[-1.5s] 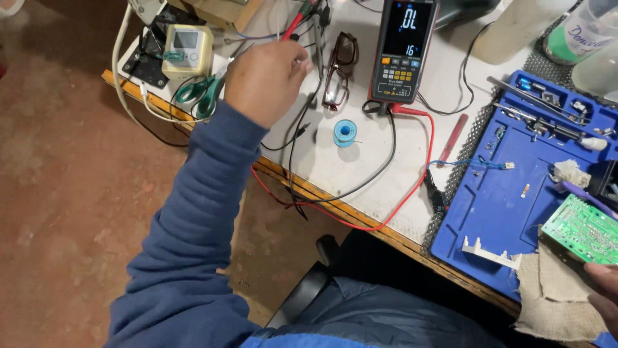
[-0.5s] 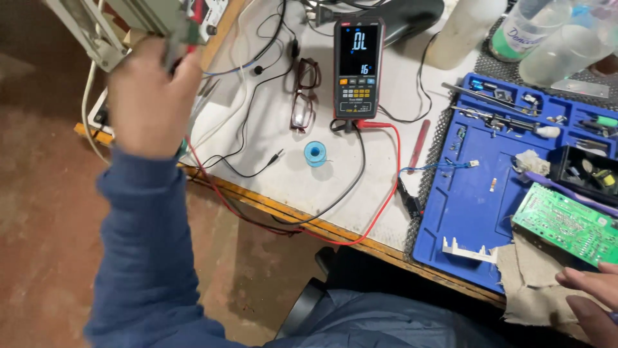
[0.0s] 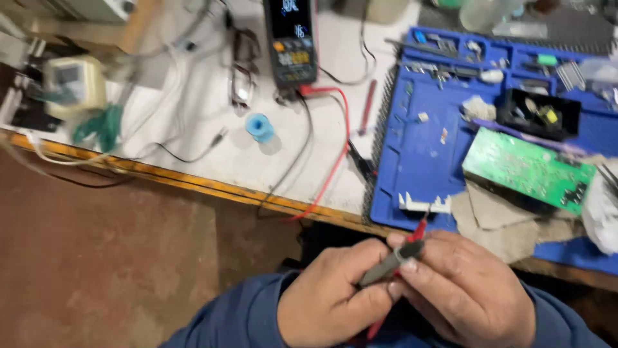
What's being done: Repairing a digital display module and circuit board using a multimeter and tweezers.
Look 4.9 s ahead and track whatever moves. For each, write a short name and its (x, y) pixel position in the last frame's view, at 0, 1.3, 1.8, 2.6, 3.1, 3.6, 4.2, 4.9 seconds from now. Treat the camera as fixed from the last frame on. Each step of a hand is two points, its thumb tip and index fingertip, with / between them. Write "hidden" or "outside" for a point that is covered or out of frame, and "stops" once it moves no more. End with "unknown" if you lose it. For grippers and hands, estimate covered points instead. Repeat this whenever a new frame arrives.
red multimeter probe: (404, 261) (534, 267) (542, 248) (534, 246) (534, 247) (551, 325) (531, 264) (528, 283)
grey multimeter probe: (386, 266) (379, 252) (373, 217) (375, 214) (373, 217) (413, 274) (365, 223) (403, 218)
left hand: (393, 285)/(381, 283) (424, 262)/(439, 250) (413, 219)/(417, 204) (412, 214)/(420, 201) (411, 216)/(418, 202) (432, 277)/(440, 266) (399, 225)/(407, 216) (430, 218)/(432, 222)
right hand: (405, 292)/(405, 262) (519, 285)/(502, 247) (589, 277)/(526, 241) (577, 264)/(515, 242) (571, 265)/(512, 242) (561, 337)/(521, 319) (540, 283)/(503, 265) (531, 315)/(506, 282)

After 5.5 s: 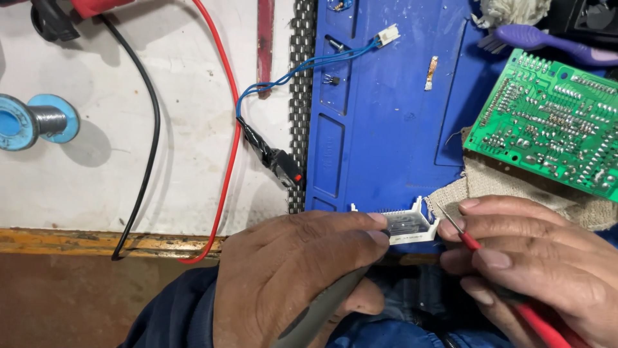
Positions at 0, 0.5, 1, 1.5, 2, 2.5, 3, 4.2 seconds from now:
red multimeter probe: (521, 307) (532, 311) (537, 300) (536, 311) (540, 311) (553, 270) (592, 224) (585, 215)
grey multimeter probe: (323, 304) (326, 308) (311, 318) (294, 310) (341, 303) (348, 251) (335, 164) (319, 134)
white-framed display module: (398, 227) (397, 227) (394, 225) (399, 238) (403, 236) (414, 215) (413, 185) (397, 175)
left hand: (387, 269)/(384, 242) (387, 280)/(384, 249) (374, 302)/(373, 244) (364, 292)/(373, 236) (405, 275)/(396, 235) (416, 255)/(413, 213) (406, 198)/(398, 162) (384, 170)/(384, 146)
right hand: (470, 283)/(473, 253) (476, 299)/(465, 257) (471, 281)/(455, 248) (467, 284)/(451, 254) (465, 282)/(447, 246) (472, 245)/(449, 207) (468, 181)/(464, 167) (451, 175)/(448, 166)

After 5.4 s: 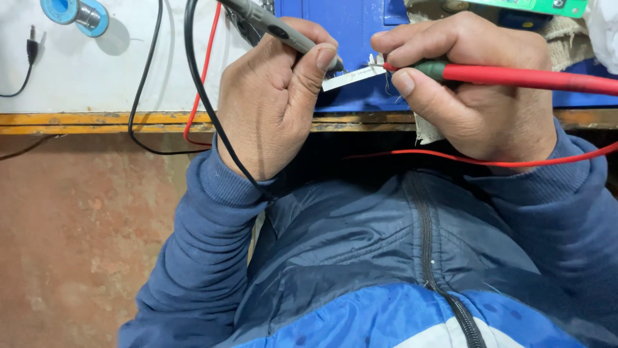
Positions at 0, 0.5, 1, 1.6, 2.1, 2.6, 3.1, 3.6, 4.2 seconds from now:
red multimeter probe: (497, 76) (509, 78) (491, 102) (485, 132) (496, 116) (485, 80) (484, 72) (468, 51) (471, 24)
grey multimeter probe: (283, 32) (271, 27) (272, 89) (280, 117) (299, 98) (256, 64) (246, 123) (243, 120) (238, 81)
white-framed display module: (352, 75) (358, 73) (353, 61) (355, 83) (365, 79) (349, 67) (351, 64) (350, 66) (366, 67)
left hand: (324, 49)/(329, 50) (323, 42)/(330, 49) (317, 69)/(321, 39) (324, 84)/(324, 64) (345, 82)/(336, 49) (304, 56)/(328, 45) (299, 98)/(312, 73) (298, 100)/(313, 78) (300, 74)/(325, 59)
right hand: (393, 68)/(395, 62) (401, 69)/(398, 58) (399, 132)/(385, 76) (419, 149)/(396, 103) (440, 147)/(410, 96) (424, 113)/(399, 67) (435, 97)/(400, 60) (412, 72)/(371, 58) (398, 46)/(367, 46)

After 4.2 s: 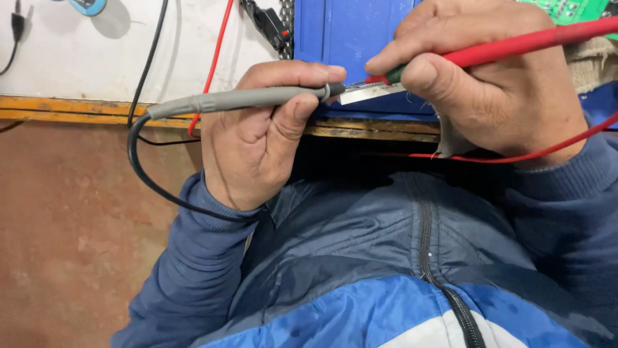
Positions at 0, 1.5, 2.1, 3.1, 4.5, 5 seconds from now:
red multimeter probe: (478, 54) (444, 36) (442, 35) (451, 34) (471, 137) (478, 140)
grey multimeter probe: (243, 99) (248, 82) (246, 81) (245, 80) (240, 128) (250, 120)
white-framed display module: (371, 90) (366, 86) (363, 87) (362, 87) (358, 81) (368, 85)
left hand: (305, 96)/(331, 78) (303, 86)/(328, 75) (300, 85)/(326, 76) (299, 84)/(325, 74) (292, 110)/(311, 83) (303, 103)/(322, 80)
right hand: (404, 72)/(373, 65) (388, 35)/(379, 58) (388, 27)/(380, 54) (399, 22)/(387, 54) (423, 144)/(416, 100) (425, 147)/(412, 114)

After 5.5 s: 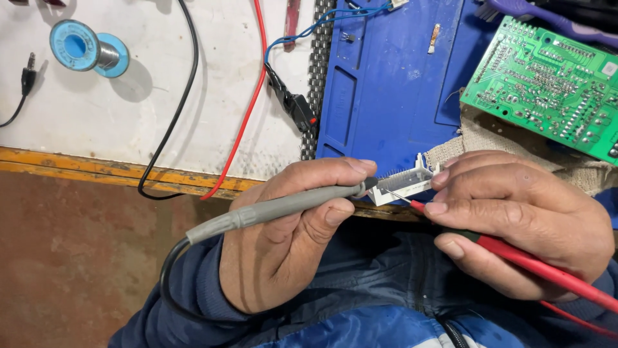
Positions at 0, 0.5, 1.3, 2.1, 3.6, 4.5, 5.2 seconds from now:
red multimeter probe: (502, 249) (505, 258) (508, 213) (496, 193) (502, 203) (494, 200) (523, 219)
grey multimeter probe: (278, 208) (331, 177) (328, 138) (340, 129) (307, 132) (302, 114) (293, 118)
white-framed display module: (403, 184) (398, 193) (395, 181) (387, 171) (399, 189) (389, 184) (407, 196)
left hand: (339, 203)/(358, 173) (380, 190)/(390, 155) (379, 160)/(380, 148) (379, 155)/(370, 147) (364, 149)/(364, 145) (355, 140)/(353, 139) (353, 143)/(357, 148)
right hand: (446, 241)/(435, 211) (446, 244)/(429, 213) (423, 193)/(410, 175) (421, 175)/(413, 159) (426, 192)/(411, 179) (420, 189)/(407, 173) (441, 206)/(423, 183)

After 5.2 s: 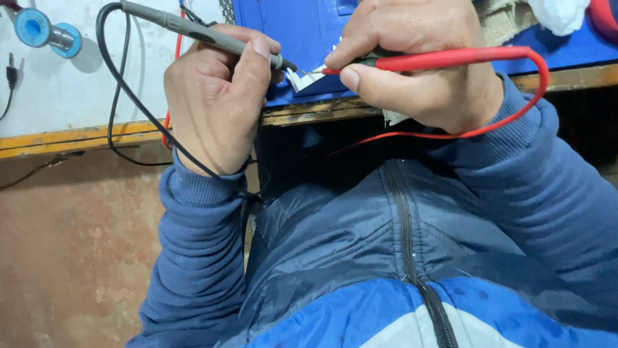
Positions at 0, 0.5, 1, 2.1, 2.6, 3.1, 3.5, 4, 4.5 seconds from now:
red multimeter probe: (415, 62) (423, 98) (415, 133) (421, 135) (423, 115) (453, 94) (447, 98) (439, 89) (442, 93)
grey multimeter probe: (205, 35) (225, 96) (237, 124) (220, 131) (267, 125) (278, 128) (280, 123) (277, 119) (276, 118)
white-framed display module: (315, 75) (320, 95) (318, 105) (321, 107) (323, 94) (316, 91) stops
left hand: (257, 43)/(277, 59) (262, 84)/(280, 88) (266, 100)/(281, 94) (262, 101)/(278, 100) (305, 117)/(287, 85) (294, 109)/(294, 92) (286, 100)/(297, 80) (281, 100)/(294, 76) (288, 95)/(289, 70)
right hand: (338, 71)/(330, 64) (360, 115)/(344, 98) (379, 146)/(359, 129) (383, 147)/(364, 129) (384, 131)/(365, 108) (403, 99)/(400, 69) (402, 113)/(385, 84) (386, 104)/(379, 95) (376, 106)/(405, 118)

